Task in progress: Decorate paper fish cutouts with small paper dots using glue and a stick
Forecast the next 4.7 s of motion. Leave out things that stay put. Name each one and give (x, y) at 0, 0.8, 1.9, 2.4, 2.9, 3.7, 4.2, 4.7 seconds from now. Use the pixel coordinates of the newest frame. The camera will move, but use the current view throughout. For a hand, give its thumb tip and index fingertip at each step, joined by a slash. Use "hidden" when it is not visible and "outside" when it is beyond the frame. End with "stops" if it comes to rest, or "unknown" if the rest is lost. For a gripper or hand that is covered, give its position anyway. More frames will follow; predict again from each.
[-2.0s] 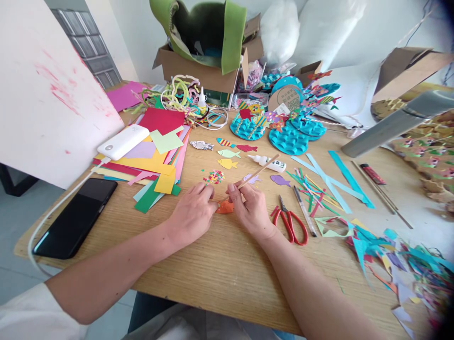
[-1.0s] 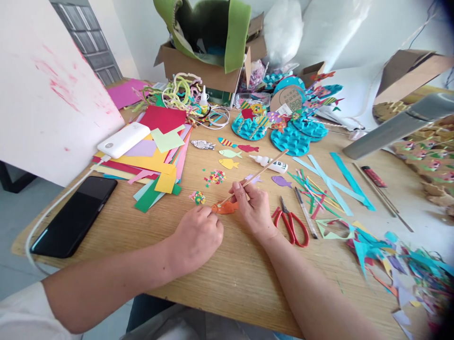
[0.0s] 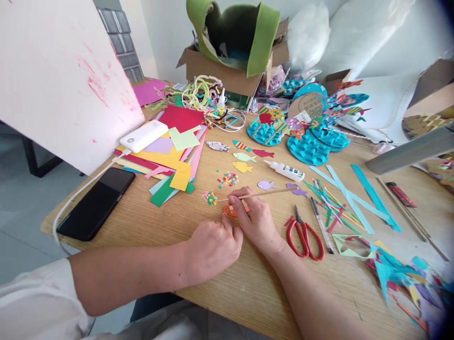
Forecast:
thin wooden stick: (257, 195) (270, 192) (265, 190) (271, 189) (267, 189) (276, 202) (233, 219) (236, 215)
left hand: (227, 235)/(230, 228) (225, 234)/(226, 234) (221, 220)/(224, 220) (222, 220)/(225, 220) (222, 222)/(224, 223) (224, 224)/(227, 229) (227, 236)/(228, 240) (227, 235)/(229, 228)
right hand: (232, 197)/(229, 203) (248, 197)/(246, 210) (246, 197)/(246, 211) (249, 195)/(250, 209) (247, 195)/(247, 209) (245, 190)/(235, 185) (225, 203)/(212, 194) (229, 199)/(217, 190)

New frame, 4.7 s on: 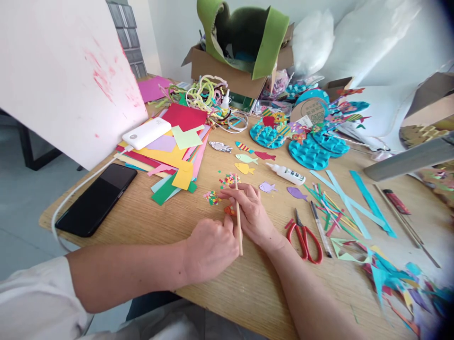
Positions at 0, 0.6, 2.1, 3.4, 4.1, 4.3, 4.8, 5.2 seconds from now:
thin wooden stick: (238, 216) (265, 189) (274, 193) (275, 191) (257, 217) (252, 221) (234, 216) (240, 217)
right hand: (232, 200)/(220, 190) (242, 191)/(232, 199) (255, 194)/(247, 209) (256, 192)/(247, 206) (232, 201)/(218, 195) (229, 202)/(216, 194) (226, 202)/(215, 199) (231, 201)/(221, 195)

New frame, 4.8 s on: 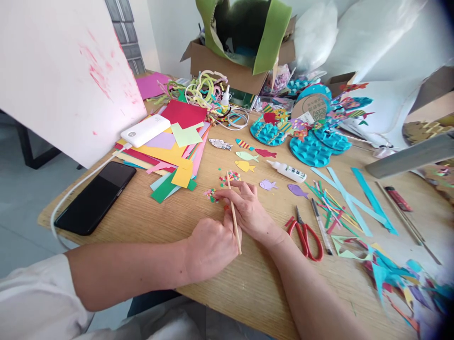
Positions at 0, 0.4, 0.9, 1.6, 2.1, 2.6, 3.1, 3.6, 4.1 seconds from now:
thin wooden stick: (234, 214) (241, 215) (240, 211) (241, 214) (242, 210) (261, 212) (303, 211) (320, 209) (318, 210)
orange paper fish cutout: (230, 207) (231, 208) (232, 208) (232, 208) (233, 207) (237, 207) stops
left hand: (225, 231)/(230, 220) (230, 233)/(231, 221) (229, 234)/(229, 224) (231, 233)/(232, 220) (229, 233)/(232, 222) (227, 232)/(229, 229) (226, 227)/(230, 222) (224, 227)/(236, 214) (223, 226)/(230, 220)
right hand: (226, 200)/(215, 197) (231, 199)/(221, 193) (232, 197)/(223, 189) (232, 200)/(218, 188) (235, 197)/(223, 183) (248, 190)/(238, 177) (283, 183)/(270, 172) (296, 180)/(279, 172) (292, 182)/(274, 175)

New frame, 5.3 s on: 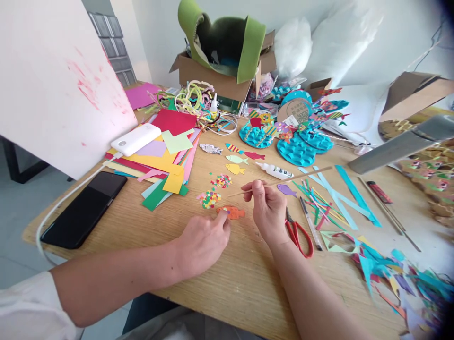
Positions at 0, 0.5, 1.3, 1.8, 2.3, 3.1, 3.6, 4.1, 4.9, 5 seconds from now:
thin wooden stick: (277, 182) (269, 180) (261, 184) (263, 185) (253, 189) (247, 189) (244, 188) (265, 185) (266, 190) (267, 190)
orange paper fish cutout: (233, 212) (233, 212) (228, 212) (228, 212) (225, 211) (222, 212) (222, 212) (228, 212) stops
left hand: (215, 230)/(224, 223) (216, 231)/(221, 228) (216, 236)/(224, 223) (217, 237)/(226, 221) (219, 237)/(223, 227) (221, 236)/(222, 229) (220, 236)/(220, 233) (217, 236)/(225, 222) stops
right hand: (255, 181)/(242, 191) (243, 184)/(239, 192) (235, 188)/(234, 194) (238, 186)/(234, 193) (228, 192)/(224, 197) (222, 193)/(218, 200) (220, 193)/(216, 199) (239, 188)/(233, 195) (246, 194)/(245, 208) (246, 194)/(245, 208)

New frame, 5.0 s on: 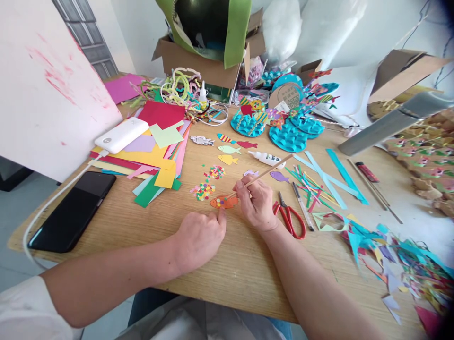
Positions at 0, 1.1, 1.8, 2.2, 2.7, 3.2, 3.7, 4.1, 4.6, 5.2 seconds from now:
thin wooden stick: (258, 178) (252, 178) (259, 177) (254, 175) (254, 175) (258, 176) (253, 183) (257, 174) (242, 163) (222, 163)
right hand: (239, 183)/(238, 197) (234, 184)/(235, 198) (239, 182)/(237, 196) (235, 181)/(234, 195) (236, 182)/(234, 194) (235, 179)/(232, 186) (226, 182)/(221, 181) (231, 176)/(226, 180) (219, 173)/(219, 180) (205, 173)/(206, 181)

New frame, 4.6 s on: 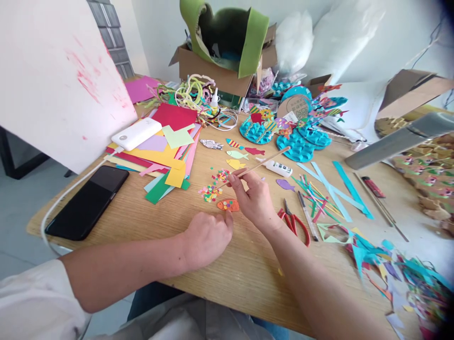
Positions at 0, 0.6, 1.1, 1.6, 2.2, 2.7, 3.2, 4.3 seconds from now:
thin wooden stick: (253, 168) (233, 167) (242, 165) (279, 196) (275, 198) (274, 197) (271, 197) (272, 194)
left hand: (218, 227)/(228, 212) (222, 227)/(224, 221) (220, 226)/(226, 217) (218, 227)/(227, 213) (218, 227)/(227, 213) (219, 227)/(227, 213) (219, 225)/(224, 216) (221, 226)/(228, 216)
right hand: (230, 176)/(229, 183) (215, 175)/(216, 183) (222, 172)/(221, 180) (252, 198)/(250, 206) (250, 201)/(250, 209) (250, 201)/(249, 209) (249, 200)/(249, 209) (252, 196)/(250, 206)

